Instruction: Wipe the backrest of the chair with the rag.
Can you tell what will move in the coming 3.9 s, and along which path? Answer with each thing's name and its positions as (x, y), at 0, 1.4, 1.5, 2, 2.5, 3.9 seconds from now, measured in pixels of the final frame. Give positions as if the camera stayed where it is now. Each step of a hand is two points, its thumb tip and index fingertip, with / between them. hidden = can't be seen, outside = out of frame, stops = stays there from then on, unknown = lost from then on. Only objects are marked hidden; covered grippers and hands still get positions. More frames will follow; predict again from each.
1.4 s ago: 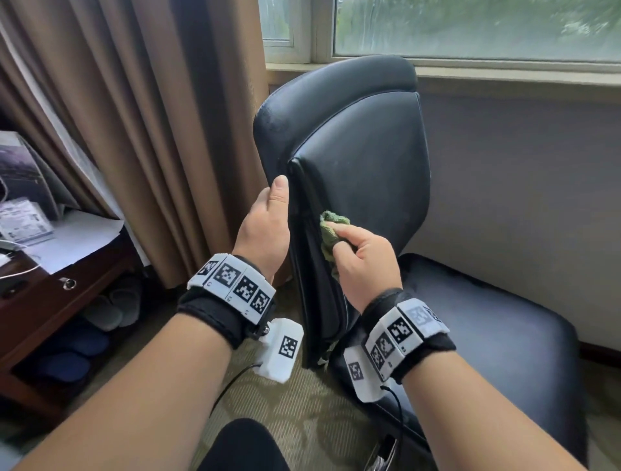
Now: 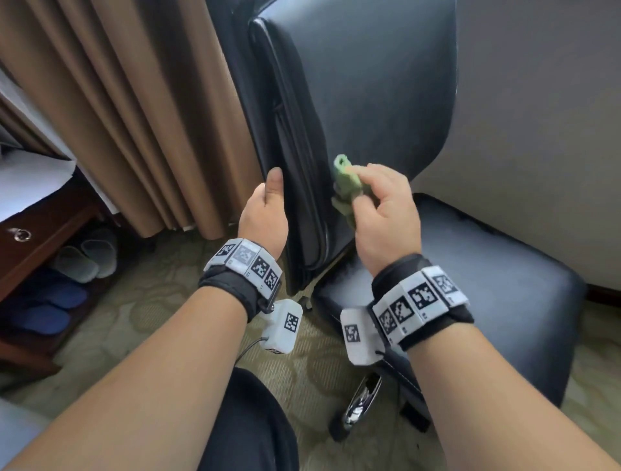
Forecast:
green rag: (344, 185) (315, 280) (315, 280) (318, 276) (309, 277) (321, 297)
black leather swivel chair: (359, 136) (350, 221) (348, 223) (342, 229) (340, 227) (342, 234)
left hand: (272, 169)/(282, 191) (281, 232)/(281, 258) (281, 228)/(281, 257) (282, 229)/(292, 252) (281, 225)/(298, 248) (298, 240)/(305, 249)
right hand: (360, 195)/(343, 171) (320, 285)/(314, 267) (319, 284)/(315, 266) (322, 274)/(321, 267) (311, 272)/(309, 268) (322, 297)/(322, 277)

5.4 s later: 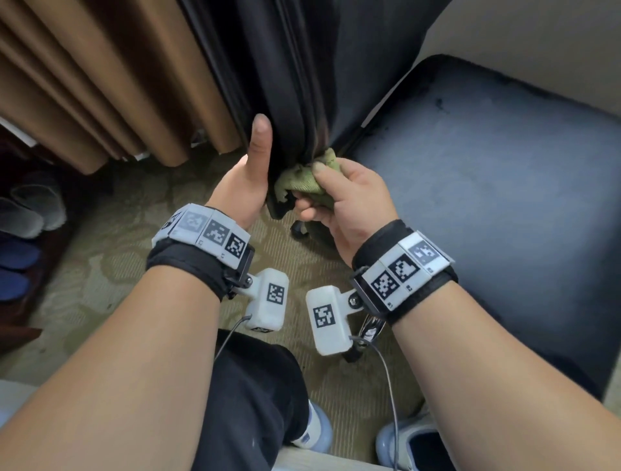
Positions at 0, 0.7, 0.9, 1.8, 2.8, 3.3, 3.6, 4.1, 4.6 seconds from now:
green rag: (303, 181) (305, 162) (310, 151) hidden hidden hidden hidden hidden hidden
black leather swivel chair: (347, 83) (338, 85) (349, 61) hidden hidden hidden hidden hidden hidden
left hand: (266, 111)/(294, 156) (263, 110)/(294, 160) (259, 122)/(283, 159) unknown
right hand: (315, 172)/(304, 183) (317, 158)/(305, 169) (323, 143)/(312, 154) unknown

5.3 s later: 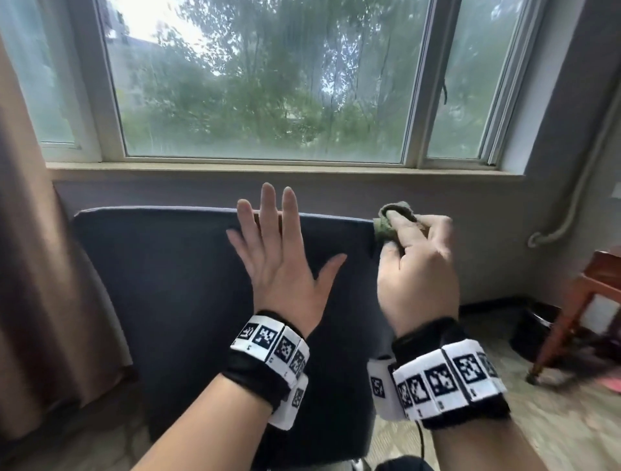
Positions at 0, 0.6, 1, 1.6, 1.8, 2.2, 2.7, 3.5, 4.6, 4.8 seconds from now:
green rag: (391, 221) (421, 199) (420, 192) (409, 192) (399, 193) (416, 190) (393, 191) (342, 208) (410, 195) (437, 190)
black leather swivel chair: (218, 325) (263, 318) (284, 308) (296, 306) (298, 303) (345, 341) (319, 338) (323, 338) (338, 326) (339, 306)
left hand: (342, 250)/(282, 193) (356, 281)/(367, 227) (363, 289)/(388, 241) (374, 279)/(400, 235) (370, 275)/(396, 233) (335, 277)/(348, 257) (298, 272)/(227, 243) (301, 265)/(270, 274) (373, 245)/(343, 236) (354, 194)/(360, 213)
right hand: (396, 241)/(390, 210) (435, 218)/(422, 192) (430, 208)/(415, 187) (415, 204)/(405, 185) (409, 205)/(394, 188) (420, 205)/(411, 185) (406, 206)/(387, 188) (360, 229)/(339, 202) (421, 207)/(412, 184) (440, 199)/(436, 174)

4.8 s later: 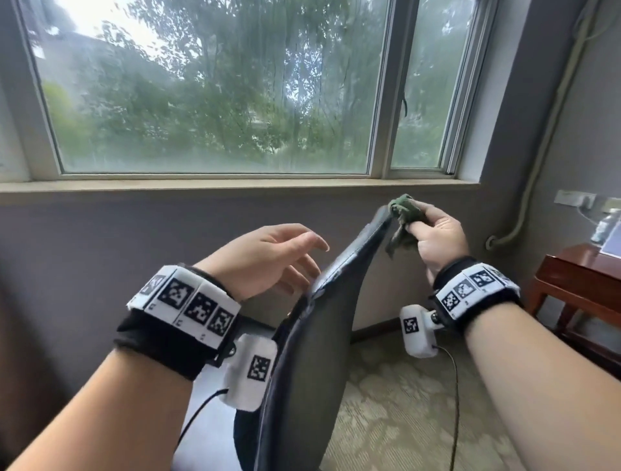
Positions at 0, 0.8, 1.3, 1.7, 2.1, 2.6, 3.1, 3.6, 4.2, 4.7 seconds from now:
green rag: (404, 218) (388, 209) (389, 204) (386, 204) (387, 218) (365, 238) (369, 242) (367, 247) (387, 295) (365, 299)
black leather swivel chair: (306, 354) (332, 311) (343, 304) (334, 312) (334, 326) (317, 350) (316, 361) stops
left hand: (317, 234)/(325, 253) (347, 251)/(375, 234) (347, 251)/(380, 234) (350, 262)/(380, 236) (360, 261)/(384, 236) (348, 262)/(356, 258) (346, 275)/(351, 269) (346, 274)/(345, 277) (354, 271)/(355, 280) (346, 277)/(351, 283)
right hand: (407, 227)/(402, 202) (407, 217)/(387, 204) (409, 217)/(385, 202) (405, 220)/(385, 198) (401, 238)/(388, 215) (385, 256)/(368, 236) (389, 262)/(368, 238) (384, 266)/(364, 243) (374, 313)/(398, 280) (352, 301)/(362, 295)

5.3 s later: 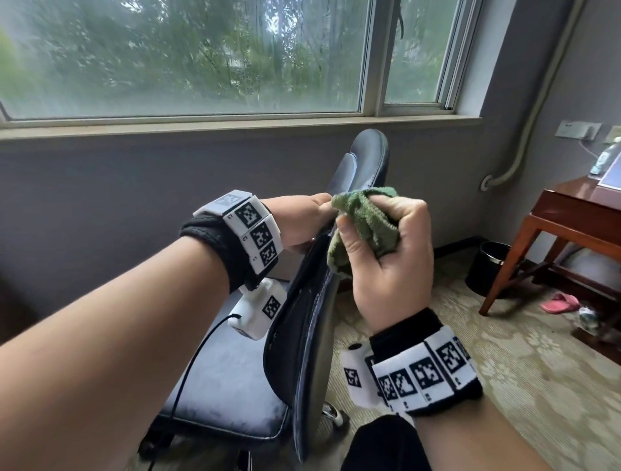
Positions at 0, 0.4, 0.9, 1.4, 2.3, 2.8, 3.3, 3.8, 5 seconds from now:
green rag: (364, 225) (393, 177) (269, 240) (335, 176) outside (79, 261) outside outside outside
black leather swivel chair: (310, 306) (310, 302) (261, 361) (216, 375) (78, 402) (21, 291) (2, 259) (2, 288) outside
left hand: (348, 212)/(344, 225) (338, 207)/(342, 219) (319, 112)/(289, 166) (229, 207)/(220, 166) outside outside outside outside outside
right hand: (346, 220)/(370, 206) (377, 160)/(385, 161) (249, 223)/(265, 219) (341, 163)/(337, 152) outside (65, 230)/(54, 211) outside outside outside

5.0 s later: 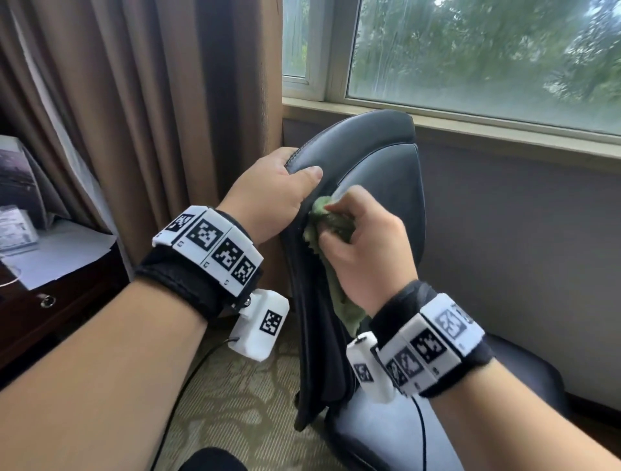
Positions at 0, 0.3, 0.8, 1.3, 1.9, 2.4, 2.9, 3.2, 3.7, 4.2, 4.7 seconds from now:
green rag: (328, 233) (319, 253) (317, 261) (303, 225) (315, 227) (341, 206) (356, 206) (383, 162) (361, 186) (323, 213) (252, 183)
black leather swivel chair: (344, 267) (353, 261) (355, 259) (347, 263) (356, 260) (354, 253) (373, 249) (370, 238) (371, 240) (344, 258) (292, 259)
left hand: (321, 167)/(317, 167) (325, 168)/(320, 169) (322, 167)/(320, 167) (321, 169)/(317, 164) (327, 160)/(323, 151) (324, 158)/(324, 149) (334, 118)/(319, 135) (331, 117)/(309, 137) (325, 125)/(303, 146) (285, 144)/(261, 166) (218, 146)/(202, 172)
right hand: (328, 230)/(332, 220) (323, 266)/(324, 260) (328, 272)/(328, 271) (300, 235)/(310, 228) (312, 217)/(321, 218) (350, 178)/(356, 178) (350, 181)/(355, 177) (383, 152)/(386, 149) (361, 179)/(366, 177) (322, 206)/(329, 206) (256, 187)/(243, 177)

